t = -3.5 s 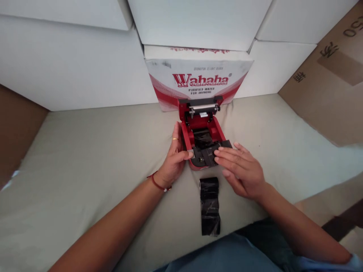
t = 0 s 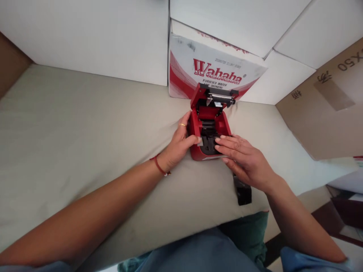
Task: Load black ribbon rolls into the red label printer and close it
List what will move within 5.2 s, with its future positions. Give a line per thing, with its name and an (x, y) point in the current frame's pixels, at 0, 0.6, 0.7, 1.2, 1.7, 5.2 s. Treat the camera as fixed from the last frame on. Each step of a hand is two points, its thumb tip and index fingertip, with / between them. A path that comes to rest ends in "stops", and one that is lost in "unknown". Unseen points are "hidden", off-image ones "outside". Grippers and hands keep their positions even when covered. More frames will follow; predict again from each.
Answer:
black ribbon roll: (243, 190) (243, 190) (243, 190) (243, 190) (243, 190) (220, 129)
black ribbon roll: (209, 132) (210, 131) (209, 131) (211, 143) (211, 191) (211, 191)
left hand: (201, 137)/(195, 109) (212, 159)/(240, 150) (212, 158)/(239, 150) (215, 156)/(228, 153) (199, 139)/(211, 121) (199, 139)/(199, 108)
right hand: (223, 159)/(211, 151) (255, 120)/(241, 107) (251, 96)/(245, 79) (234, 124)/(220, 117) (226, 140)/(215, 133) (219, 123)/(213, 119)

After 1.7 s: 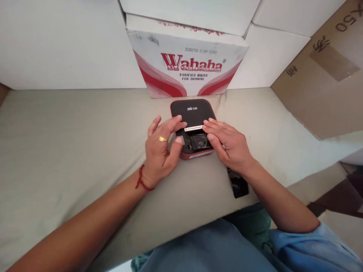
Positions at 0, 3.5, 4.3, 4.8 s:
black ribbon roll: (238, 183) (206, 123) (195, 129) (193, 132)
left hand: (178, 139)/(185, 119) (183, 138)/(179, 105) (183, 138)/(177, 105) (181, 137)/(168, 108)
right hand: (208, 135)/(197, 130) (202, 118)/(197, 114) (197, 125)/(189, 122) (206, 165)/(196, 143)

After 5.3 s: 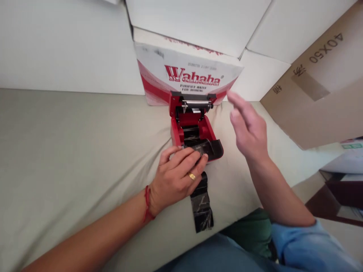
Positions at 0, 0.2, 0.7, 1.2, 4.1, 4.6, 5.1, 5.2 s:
red label printer with black lid: (194, 130) (195, 131) (195, 135) (194, 138) hidden hidden (193, 135) (194, 134)
black ribbon roll: (192, 138) (194, 140) (200, 156) (226, 205) stops
black ribbon roll: (201, 201) (201, 201) (201, 201) (201, 201) (212, 189) (193, 137) (187, 141) (190, 141)
left hand: (198, 168)/(210, 161) (198, 167)/(209, 162) (196, 167)/(211, 163) (174, 145)/(186, 133) unknown
right hand: (229, 110)/(221, 92) (199, 87)/(193, 78) (204, 144)/(195, 134) (208, 148)/(195, 138) (212, 185)/(201, 175) (194, 129)/(191, 131) (205, 163)/(193, 153) (208, 174)/(195, 159)

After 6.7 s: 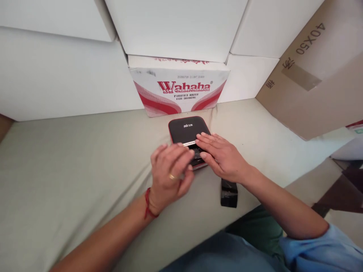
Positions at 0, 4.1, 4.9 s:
black ribbon roll: (229, 192) (198, 143) (194, 142)
left hand: (187, 162)/(195, 149) (182, 153)/(173, 123) (184, 152)/(174, 122)
right hand: (201, 153)/(192, 143) (194, 136)/(189, 135) (191, 136)/(188, 141)

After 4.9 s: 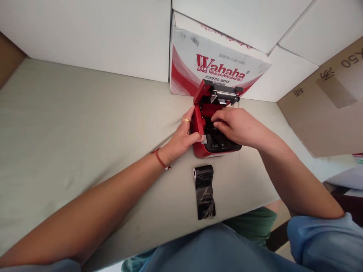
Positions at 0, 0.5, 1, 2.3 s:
black ribbon roll: (214, 130) (212, 128) (213, 129) (217, 139)
right hand: (215, 123)/(209, 127) (217, 129)/(206, 128) (223, 166)/(216, 143) (239, 109)/(223, 110)

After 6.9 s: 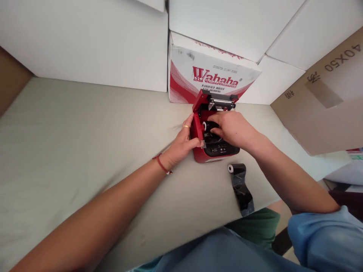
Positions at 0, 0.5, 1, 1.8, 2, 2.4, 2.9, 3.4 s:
black ribbon roll: (211, 128) (210, 130) (211, 137) (212, 132) (213, 135) (218, 144) (218, 140) (217, 148)
right hand: (214, 128)/(207, 125) (211, 128)/(203, 125) (231, 158)/(221, 151) (242, 91)/(232, 80) (236, 102)/(221, 103) (233, 140)/(223, 132) (236, 135)/(227, 128) (235, 160)/(225, 155)

